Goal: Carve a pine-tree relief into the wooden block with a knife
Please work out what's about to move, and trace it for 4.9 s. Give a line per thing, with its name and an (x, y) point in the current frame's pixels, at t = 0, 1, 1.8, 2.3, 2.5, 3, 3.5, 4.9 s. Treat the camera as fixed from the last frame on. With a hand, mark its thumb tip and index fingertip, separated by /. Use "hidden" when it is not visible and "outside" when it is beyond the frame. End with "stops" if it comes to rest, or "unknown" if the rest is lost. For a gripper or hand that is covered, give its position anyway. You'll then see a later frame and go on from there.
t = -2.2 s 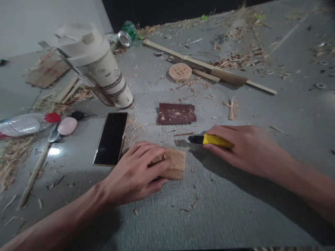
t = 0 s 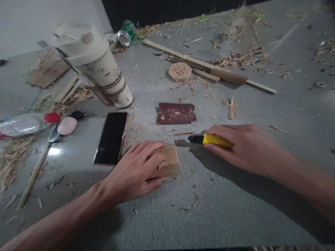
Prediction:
left hand: (164, 172)/(164, 163) (164, 173)/(162, 162) (163, 172)/(158, 166) (163, 174)/(156, 166) (162, 173)/(157, 167) (165, 174)/(159, 166) (164, 175)/(156, 174) (165, 176)/(158, 174)

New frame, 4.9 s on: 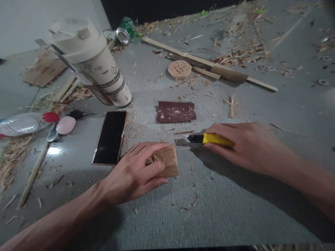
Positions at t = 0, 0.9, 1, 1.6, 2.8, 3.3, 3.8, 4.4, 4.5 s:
carved wooden block: (163, 160) (164, 160) (164, 160) (167, 156) stops
yellow utility knife: (210, 139) (211, 140) (211, 140) (208, 144) (207, 151) (207, 151) (206, 153) stops
left hand: (165, 175)/(158, 173) (164, 172)/(165, 164) (164, 170)/(164, 161) (162, 167)/(171, 153) (161, 165)/(169, 157) (158, 167)/(184, 162) (162, 166)/(184, 163) (162, 167)/(187, 164) (161, 167)/(188, 163)
right hand: (206, 144)/(210, 141) (206, 143)/(210, 141) (206, 143)/(210, 141) (204, 149)/(210, 145) (202, 157)/(208, 155) (201, 156)/(210, 155) (202, 156)/(211, 156) (202, 158)/(211, 159) (202, 159)/(212, 159)

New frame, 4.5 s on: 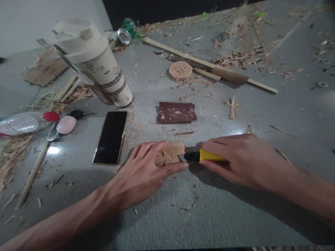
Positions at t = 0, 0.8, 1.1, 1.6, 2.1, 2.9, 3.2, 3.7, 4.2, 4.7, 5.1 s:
carved wooden block: (170, 155) (168, 153) (166, 156) (144, 140) (160, 127) (163, 130) (161, 128) (160, 127) (159, 126) (163, 125) (162, 124)
yellow utility knife: (207, 156) (205, 155) (213, 139) (208, 141) (187, 137) (197, 141) (199, 141) (196, 138) (198, 135) (195, 139) (196, 134)
left hand: (161, 167)/(189, 164) (164, 166)/(185, 160) (160, 164)/(171, 145) (144, 138)/(136, 109) (167, 126)/(156, 111) (170, 133)/(162, 124) (169, 129)/(160, 120) (168, 127)/(160, 119) (165, 122)/(157, 115) (170, 123)/(163, 113) (170, 124)/(163, 114)
right hand: (202, 160)/(212, 160) (202, 156)/(210, 158) (205, 143)/(209, 134) (204, 147)/(202, 144) (181, 145)/(191, 138) (190, 144)/(197, 141) (190, 145)/(199, 140) (189, 142)/(195, 140) (189, 140)/(197, 135) (189, 143)/(199, 141) (187, 138)/(196, 136)

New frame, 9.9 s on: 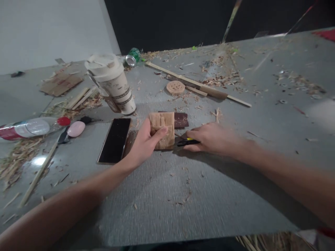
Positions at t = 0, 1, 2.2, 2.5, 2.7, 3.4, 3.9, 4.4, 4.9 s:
carved wooden block: hidden (164, 133) (161, 131) (160, 131) (160, 130) (158, 130) (154, 130) (158, 134) (157, 134)
yellow utility knife: (190, 141) (191, 139) (191, 141) (188, 147) (188, 146) (187, 146) (185, 145) (186, 146) (188, 148)
right hand: (183, 147)/(190, 142) (183, 144)/(193, 141) (181, 148)/(190, 141) (180, 151)/(189, 147) (180, 151)/(189, 145) (178, 149)/(188, 145) (177, 150)/(188, 146) (178, 151)/(188, 146) (179, 154)/(187, 148)

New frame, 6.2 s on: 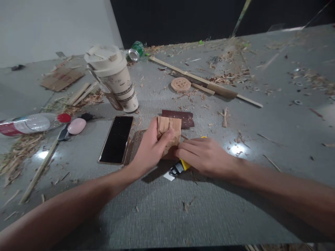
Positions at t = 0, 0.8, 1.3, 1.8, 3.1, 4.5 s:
carved wooden block: (169, 135) (162, 132) (165, 136) (166, 129) (161, 127) (165, 129)
yellow utility knife: (185, 165) (198, 146) (193, 160) (199, 149) (193, 146) (199, 142)
left hand: (172, 128)/(169, 127) (163, 121)/(160, 119) (170, 128)/(164, 123) (182, 141)/(172, 126) (183, 145)/(166, 129) (185, 144)/(168, 130)
right hand: (180, 154)/(181, 160) (188, 147)/(192, 145) (189, 153)/(190, 158) (188, 151)/(194, 148) (187, 148)/(192, 148) (192, 143)/(196, 142)

